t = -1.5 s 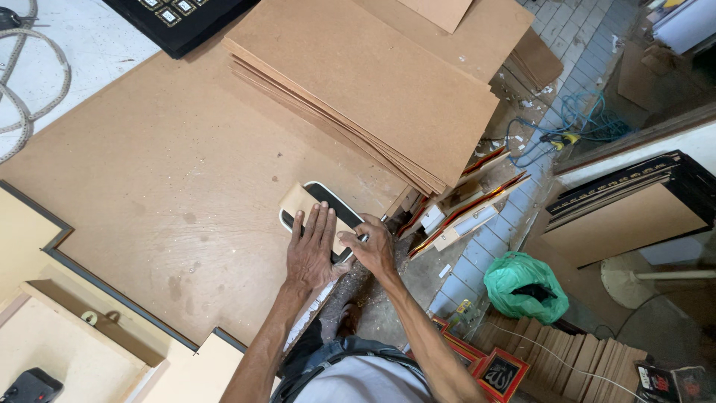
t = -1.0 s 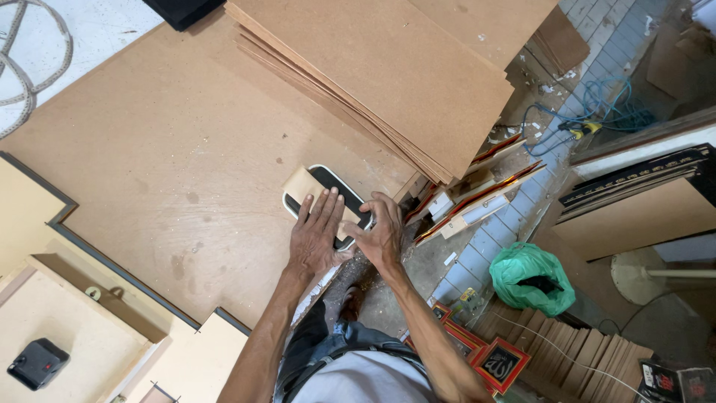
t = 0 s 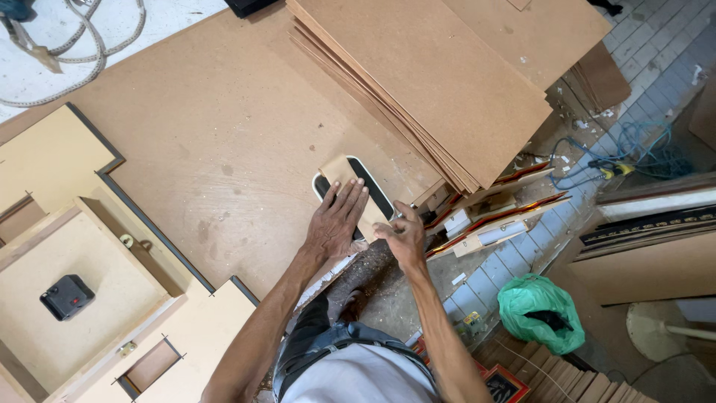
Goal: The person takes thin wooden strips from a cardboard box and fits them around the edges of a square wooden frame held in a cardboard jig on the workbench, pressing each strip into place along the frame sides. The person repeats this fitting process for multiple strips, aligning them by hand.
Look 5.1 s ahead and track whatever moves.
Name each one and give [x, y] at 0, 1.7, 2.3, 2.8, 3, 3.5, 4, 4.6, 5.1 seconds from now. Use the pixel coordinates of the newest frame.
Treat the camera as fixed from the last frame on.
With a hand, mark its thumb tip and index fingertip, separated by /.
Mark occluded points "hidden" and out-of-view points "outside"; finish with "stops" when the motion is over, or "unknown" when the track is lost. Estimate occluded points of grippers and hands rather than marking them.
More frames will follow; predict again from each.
brown paper tape strip: [360, 204] [385, 222] [353, 240] [244, 367] [200, 358] [153, 315] [161, 311] [155, 316] [161, 312]
left hand: [374, 249]/[363, 187] [384, 209]/[367, 175] [357, 260]/[369, 230] outside/[185, 396] [140, 400]/[134, 398] [91, 362]/[82, 365] [99, 358]/[91, 360] [94, 364]/[86, 367] [97, 363]/[92, 366]

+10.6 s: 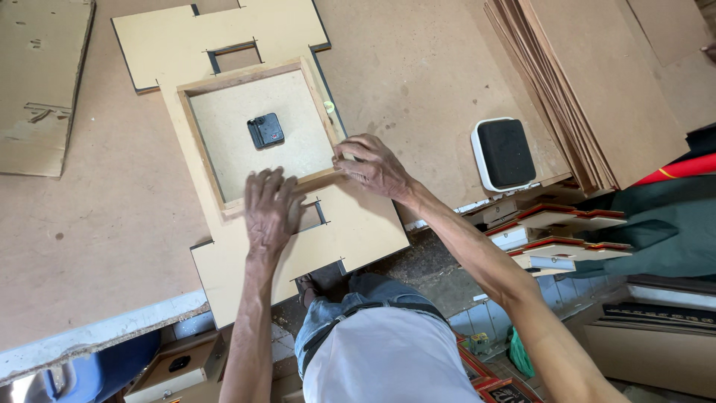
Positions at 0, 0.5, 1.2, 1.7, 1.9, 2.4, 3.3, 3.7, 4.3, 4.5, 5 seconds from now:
brown paper tape strip: [295, 189] [281, 202] [278, 196] [278, 195] [277, 197] [277, 199] [279, 197] [289, 191] stops
left hand: [303, 198]/[293, 178] [333, 170]/[343, 164] [338, 177]/[342, 166] [342, 175]/[345, 163] [340, 177]/[345, 165] [339, 178]/[341, 167] [341, 169]/[343, 157] [303, 210]/[301, 192] [263, 241]/[240, 215] [271, 233]/[242, 214] [318, 229]/[294, 199]
right hand: [341, 172]/[337, 164] [340, 177]/[347, 169] [342, 175]/[345, 167] [343, 169]/[344, 168] [342, 173]/[344, 168] [344, 173]/[345, 146] [339, 206]/[337, 186] [352, 204]/[352, 189] [334, 209]/[327, 192] [348, 203]/[343, 187] [317, 182]/[318, 170]

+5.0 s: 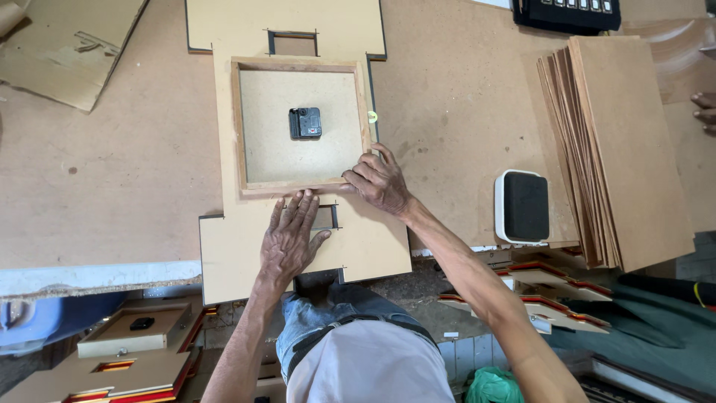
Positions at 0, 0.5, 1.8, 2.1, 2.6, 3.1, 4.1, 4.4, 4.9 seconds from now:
brown paper tape strip: [307, 190] [303, 190] [309, 186] [307, 187] [306, 187] [307, 187] [350, 189] [343, 190] [329, 192]
left hand: [328, 232]/[313, 197] [330, 231]/[316, 195] [274, 186]/[270, 174] [256, 195]/[252, 176] [257, 196]/[252, 177] [251, 191]/[250, 174] unknown
right hand: [340, 186]/[344, 175] [316, 188]/[329, 173] [354, 178]/[353, 169] [344, 182]/[340, 177] [353, 188]/[353, 172] [363, 178]/[352, 173] [346, 227]/[348, 198] [372, 211]/[363, 190] [384, 214]/[374, 194]

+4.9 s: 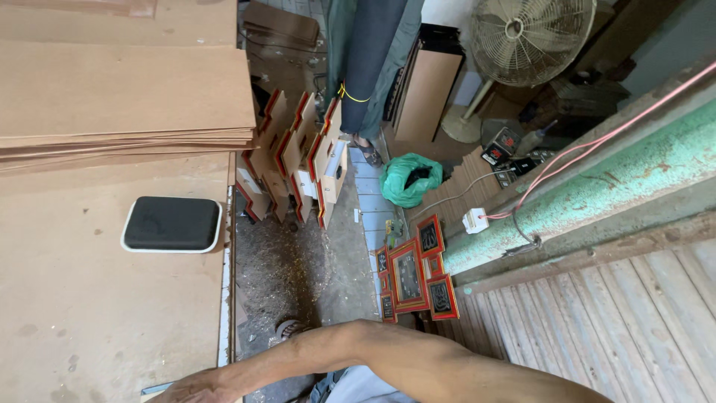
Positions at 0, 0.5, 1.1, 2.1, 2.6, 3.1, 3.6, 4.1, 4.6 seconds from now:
right hand: outside outside outside [153, 399]/[127, 401] outside outside [178, 240]/[152, 239] [176, 304]/[142, 316] outside

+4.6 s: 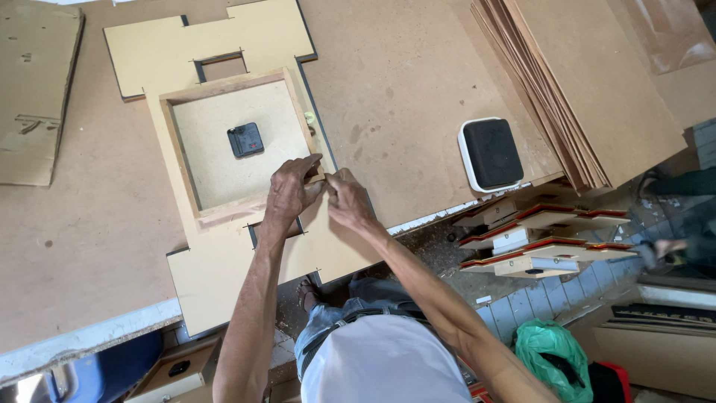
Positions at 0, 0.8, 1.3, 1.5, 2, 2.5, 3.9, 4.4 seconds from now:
brown paper tape strip: [262, 207] [258, 209] [259, 209] [263, 201] [263, 198] [268, 201] [258, 209] [299, 221]
left hand: [319, 183]/[318, 155] [305, 171]/[307, 156] [304, 168]/[306, 155] [266, 181]/[254, 167] [214, 213]/[213, 201] [258, 226]/[205, 217] [309, 194]/[299, 175] [301, 190]/[309, 186]
right hand: [340, 190]/[327, 174] [331, 198]/[320, 184] [331, 193]/[328, 178] [314, 188]/[324, 178] [312, 178]/[316, 171] [333, 215]/[341, 194] [333, 217]/[335, 195] [330, 224]/[327, 199]

